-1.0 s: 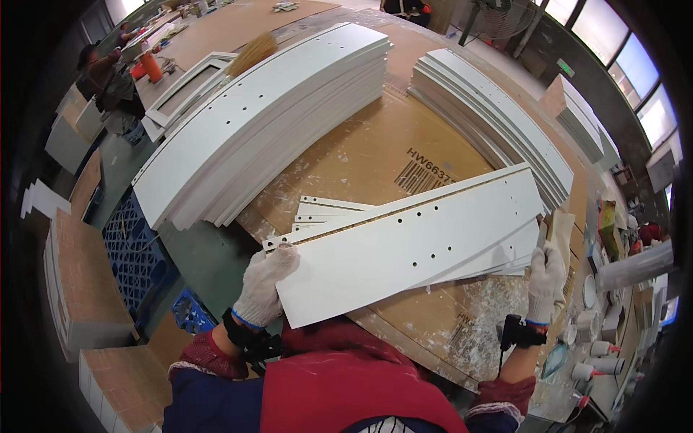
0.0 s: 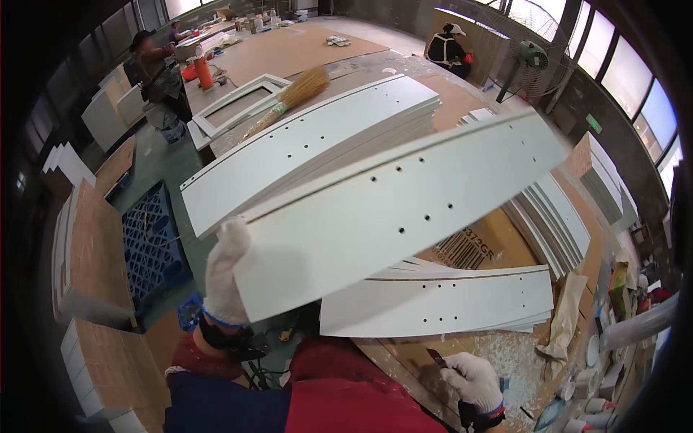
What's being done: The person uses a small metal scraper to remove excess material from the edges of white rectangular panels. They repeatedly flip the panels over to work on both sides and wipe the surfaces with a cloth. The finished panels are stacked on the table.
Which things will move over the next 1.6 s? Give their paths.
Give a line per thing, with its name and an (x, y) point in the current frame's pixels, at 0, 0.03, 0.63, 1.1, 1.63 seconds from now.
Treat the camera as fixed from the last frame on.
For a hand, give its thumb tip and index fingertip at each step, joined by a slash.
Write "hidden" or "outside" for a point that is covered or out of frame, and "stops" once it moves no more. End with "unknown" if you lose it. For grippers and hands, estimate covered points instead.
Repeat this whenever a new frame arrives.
white rectangular panel with drilled holes: (406, 206) (396, 194) (296, 124) (294, 126) (337, 114)
small metal scraper: (437, 358) (437, 358) (438, 340) (433, 333) hidden
left hand: (237, 225)/(276, 221) (222, 215)/(267, 207) (187, 152)/(204, 152) (182, 149)/(187, 167) (324, 314)/(314, 316)
right hand: (445, 373)/(444, 365) (444, 372)/(444, 364) (444, 357)/(445, 348) (441, 350)/(442, 341) (405, 323)/(404, 308)

